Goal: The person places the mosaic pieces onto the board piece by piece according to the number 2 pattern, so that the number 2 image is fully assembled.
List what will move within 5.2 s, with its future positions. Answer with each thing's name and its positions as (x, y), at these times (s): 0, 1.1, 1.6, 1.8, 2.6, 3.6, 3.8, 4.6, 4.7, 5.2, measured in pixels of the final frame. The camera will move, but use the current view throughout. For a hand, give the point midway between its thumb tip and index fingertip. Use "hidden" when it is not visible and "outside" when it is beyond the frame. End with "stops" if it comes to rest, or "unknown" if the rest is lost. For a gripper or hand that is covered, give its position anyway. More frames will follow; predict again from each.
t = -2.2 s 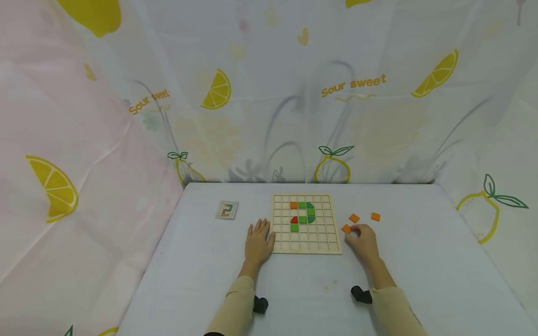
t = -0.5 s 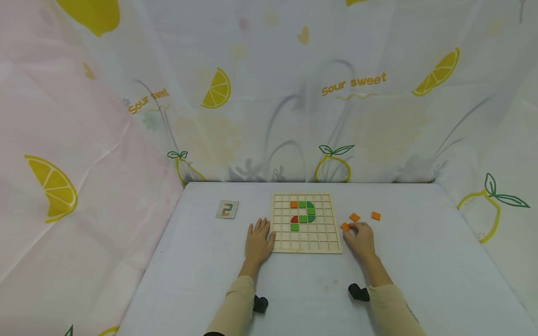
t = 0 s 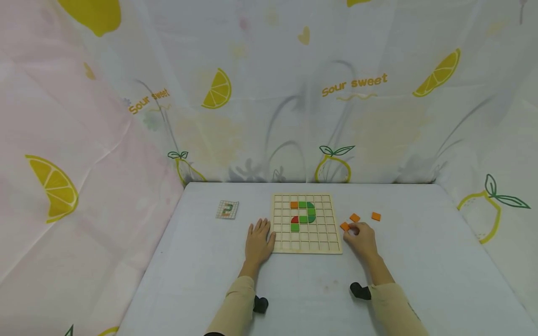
orange square mosaic tile: (345, 227) (304, 230) (295, 233) stops
right hand: (344, 231) (303, 234) (293, 236) (292, 238) (287, 237) (307, 229) (325, 222) (352, 218) (352, 219) (353, 223)

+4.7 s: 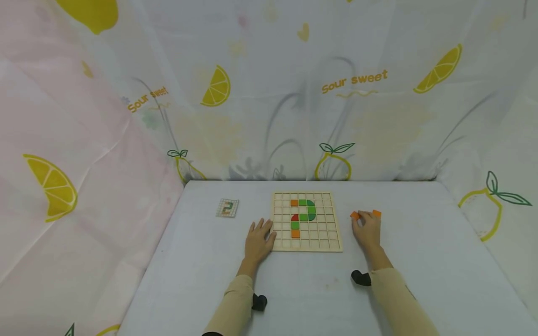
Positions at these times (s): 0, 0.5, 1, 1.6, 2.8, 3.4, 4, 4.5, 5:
orange square mosaic tile: (355, 216) (353, 218) (346, 219) (315, 230) (305, 236) stops
right hand: (352, 217) (353, 221) (345, 222) (313, 233) (296, 239) (295, 242) (296, 237) (294, 235) (306, 231)

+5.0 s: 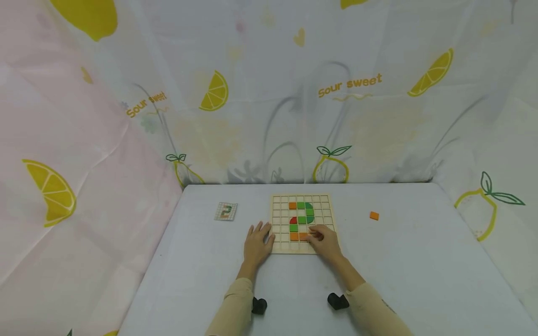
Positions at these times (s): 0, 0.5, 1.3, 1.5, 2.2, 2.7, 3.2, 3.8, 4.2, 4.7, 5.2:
orange square mosaic tile: (374, 216) (374, 216) (373, 217) (373, 218) (350, 224) (327, 232) (315, 237) stops
right hand: (304, 233) (358, 216) (371, 218) (370, 221) (346, 226) (323, 234) (311, 240) (307, 237) stops

